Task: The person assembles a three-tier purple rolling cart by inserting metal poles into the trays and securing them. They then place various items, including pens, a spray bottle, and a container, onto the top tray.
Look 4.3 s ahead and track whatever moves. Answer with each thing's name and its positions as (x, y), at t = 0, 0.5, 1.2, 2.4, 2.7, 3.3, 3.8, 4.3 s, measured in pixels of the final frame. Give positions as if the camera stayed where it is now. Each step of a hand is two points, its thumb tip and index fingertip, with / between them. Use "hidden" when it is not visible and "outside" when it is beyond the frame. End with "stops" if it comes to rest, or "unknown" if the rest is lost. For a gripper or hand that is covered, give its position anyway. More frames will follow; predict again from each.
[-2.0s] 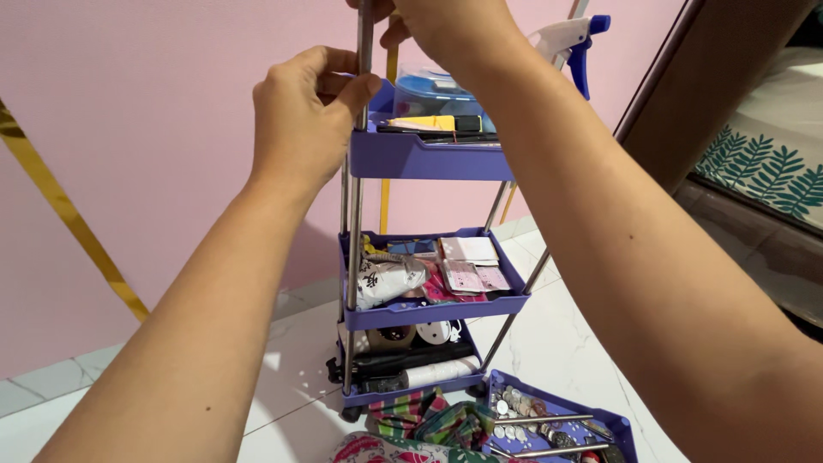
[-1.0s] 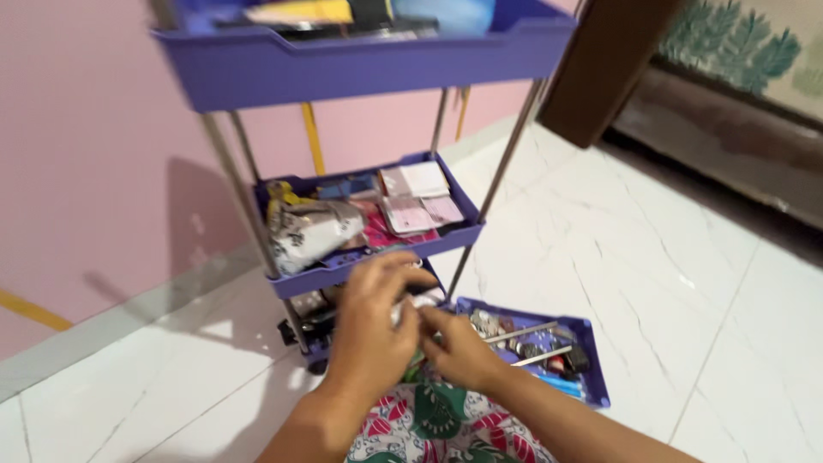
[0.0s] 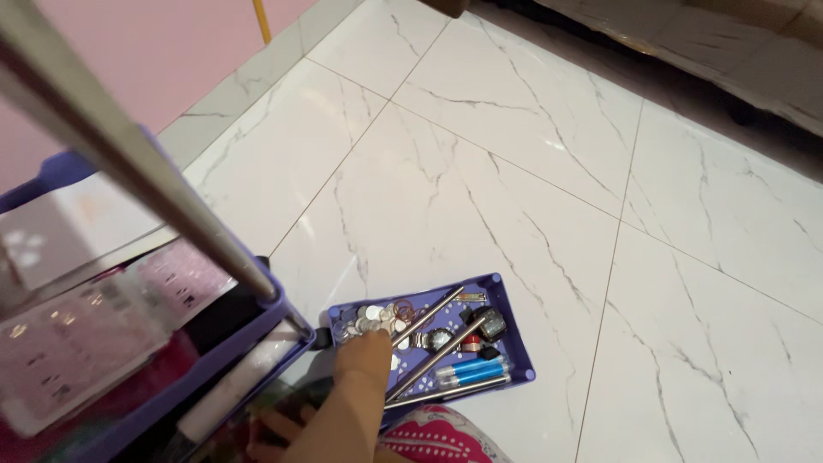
pink and green plaid cloth: (276, 418) (251, 428) (485, 390) (154, 404) (328, 366) outside outside (189, 394)
silver metal pole: (424, 318) (440, 311) outside hidden hidden hidden hidden hidden
left hand: (375, 354)/(377, 350) (380, 366)/(386, 343) outside unknown
right hand: (329, 443)/(324, 418) (319, 448)/(308, 416) outside unknown

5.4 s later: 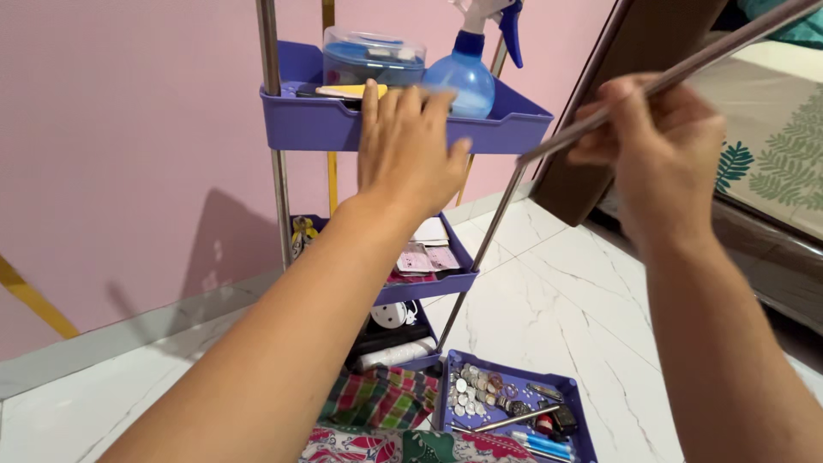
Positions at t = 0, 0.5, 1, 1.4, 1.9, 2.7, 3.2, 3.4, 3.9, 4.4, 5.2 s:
purple three-tier rolling cart: (386, 231) (398, 237) (440, 230) (442, 213) (449, 232) (406, 240) (401, 240) (404, 236) (396, 238) (400, 242) (370, 253)
silver metal pole: (669, 80) (677, 64) (663, 27) (608, 12) (601, 23) (606, 17) (613, 23) (615, 26) (610, 35) (269, 31) (269, 31)
left hand: (465, 133)/(461, 86) (439, 126)/(443, 112) (455, 136)/(455, 121) (461, 139)/(463, 122) (463, 139)/(461, 124) (542, 136)/(531, 126) (558, 133)/(534, 131) (560, 136)/(535, 133) (560, 149)/(531, 138) (450, 155)/(427, 157) (301, 102)/(291, 79)
right hand: (613, 88)/(599, 98) (655, 47)/(643, 61) (615, 29)/(607, 37) (569, 35)/(562, 43) (566, 46)/(562, 54) (574, 42)/(565, 38) (577, 49)/(567, 44) (585, 48)/(567, 43) (574, 60)/(563, 51) (555, 116)/(534, 122) (468, 139)/(470, 147)

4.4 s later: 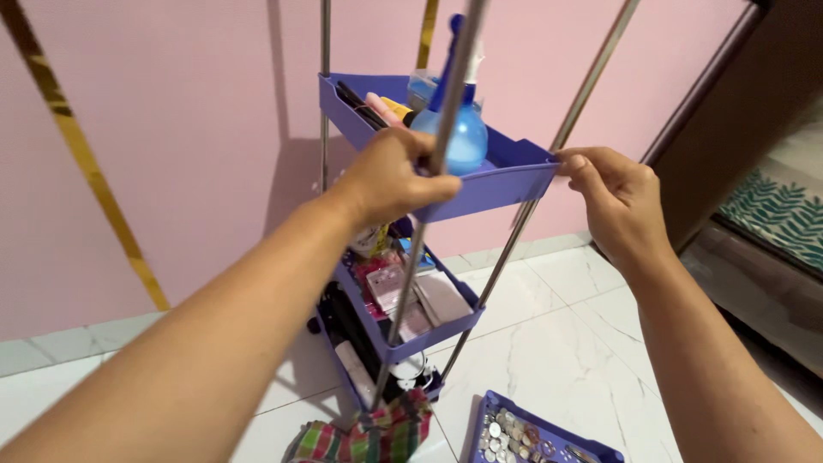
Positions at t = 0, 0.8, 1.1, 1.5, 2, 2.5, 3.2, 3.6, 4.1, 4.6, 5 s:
purple three-tier rolling cart: (411, 264) (369, 268) (375, 280) (389, 274) (401, 279) stops
pink and green plaid cloth: (366, 435) (366, 435) (366, 435) (366, 435) (366, 435) (366, 435) (366, 435) (366, 435) (326, 409) (359, 361) outside
silver metal pole: hidden hidden hidden outside outside outside (489, 460) (375, 431) (300, 431) (373, 351) (346, 328)
left hand: (456, 185)/(437, 186) (328, 127)/(327, 107) (378, 131)/(292, 102) (377, 124)/(327, 96) (338, 120)/(346, 132) (400, 371)/(368, 351) (456, 437)/(441, 433) (331, 400)/(344, 405) (251, 400)/(271, 402) (357, 325)/(379, 341) (326, 248)/(354, 275)
right hand: (570, 159)/(553, 162) (470, 172)/(473, 180) (438, 210)/(425, 175) (420, 257)/(411, 192) (397, 452)/(396, 426) outside (468, 451)/(468, 447) (385, 417)/(398, 388) (369, 441)/(380, 432) (379, 426)/(395, 375) (378, 365)/(394, 343)

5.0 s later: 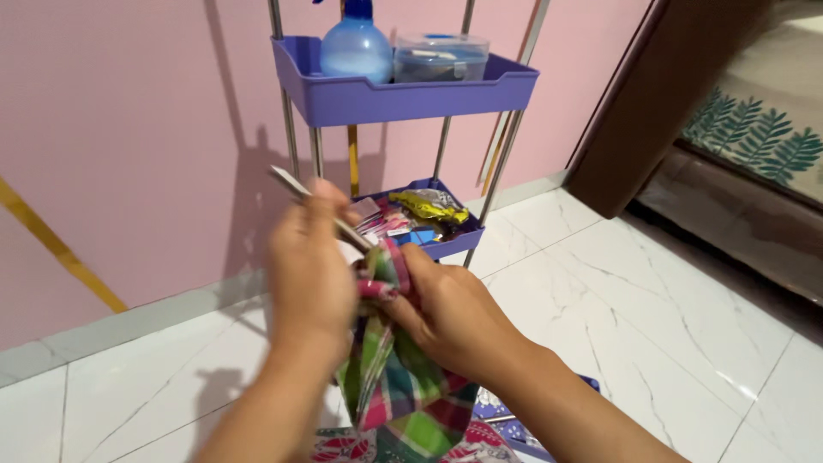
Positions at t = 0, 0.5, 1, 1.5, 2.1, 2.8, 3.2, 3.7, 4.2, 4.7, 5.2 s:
pink and green plaid cloth: (399, 360) (420, 387) (443, 284) (481, 278) (258, 433) stops
silver metal pole: (360, 242) (288, 193) (407, 264) (402, 321) (325, 27) outside outside outside outside outside outside
left hand: (321, 184)/(353, 213) (334, 201)/(371, 214) (433, 322)/(428, 321) (379, 353)/(387, 352) (357, 75)/(368, 50) (301, 65)/(317, 28) (296, 79)/(317, 38) (298, 79)/(315, 46) outside outside outside
right hand: (390, 300)/(403, 278) (426, 325)/(419, 299) (431, 305)/(434, 271) (493, 239)/(477, 248) (369, 156)/(351, 147) outside outside (307, 24)/(317, 13) (317, 22)/(327, 28) (316, 30)/(327, 39) outside/(314, 10)

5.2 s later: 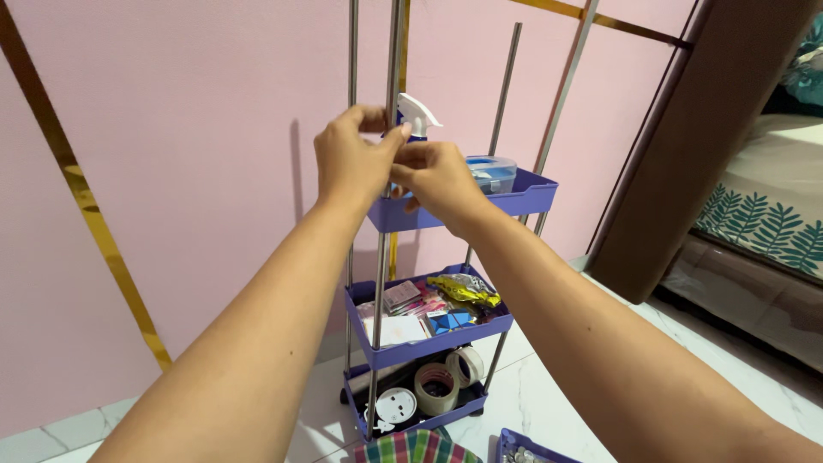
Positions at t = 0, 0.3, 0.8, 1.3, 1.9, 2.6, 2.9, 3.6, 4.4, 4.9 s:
pink and green plaid cloth: (418, 449) (418, 449) (418, 449) (418, 449) (418, 449) (418, 449) (418, 449) (418, 449) (418, 449) (446, 408)
silver metal pole: (393, 84) (395, 82) (395, 83) (398, 94) (400, 84) (390, 189) stops
silver metal pole: outside outside outside outside outside outside outside outside (503, 416) (442, 428)
left hand: (400, 133)/(388, 125) (398, 125)/(389, 119) (397, 129)/(394, 126) (406, 137)/(392, 130) (401, 144)/(393, 130) (456, 277)/(444, 220) (486, 412)/(482, 355) outside outside outside
right hand: (386, 165)/(382, 170) (382, 159)/(381, 163) (382, 164)/(388, 170) (385, 170)/(391, 175) (388, 173)/(392, 169) (447, 240)/(436, 215) (480, 383)/(474, 360) outside (500, 445)/(502, 413) outside

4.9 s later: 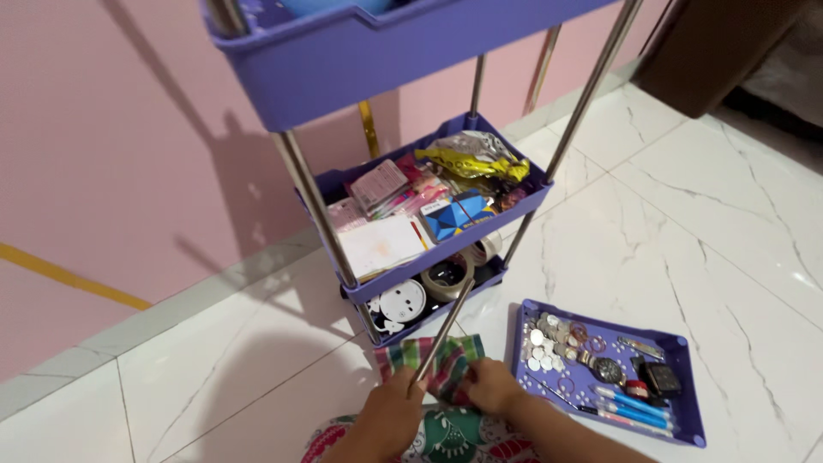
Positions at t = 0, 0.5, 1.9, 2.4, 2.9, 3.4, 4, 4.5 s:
silver metal pole: (440, 337) (481, 361) hidden hidden hidden hidden hidden hidden
left hand: (422, 382)/(417, 383) (468, 373)/(465, 381) outside (504, 400)/(503, 311) (200, 247)/(362, 205) outside outside/(72, 298) (180, 323)/(262, 275)
right hand: (466, 380)/(471, 378) (619, 379)/(607, 330) (812, 74)/(721, 125) (728, 163)/(581, 166) (410, 444)/(395, 329) outside/(326, 401) (448, 450)/(420, 381) (520, 395)/(521, 355)

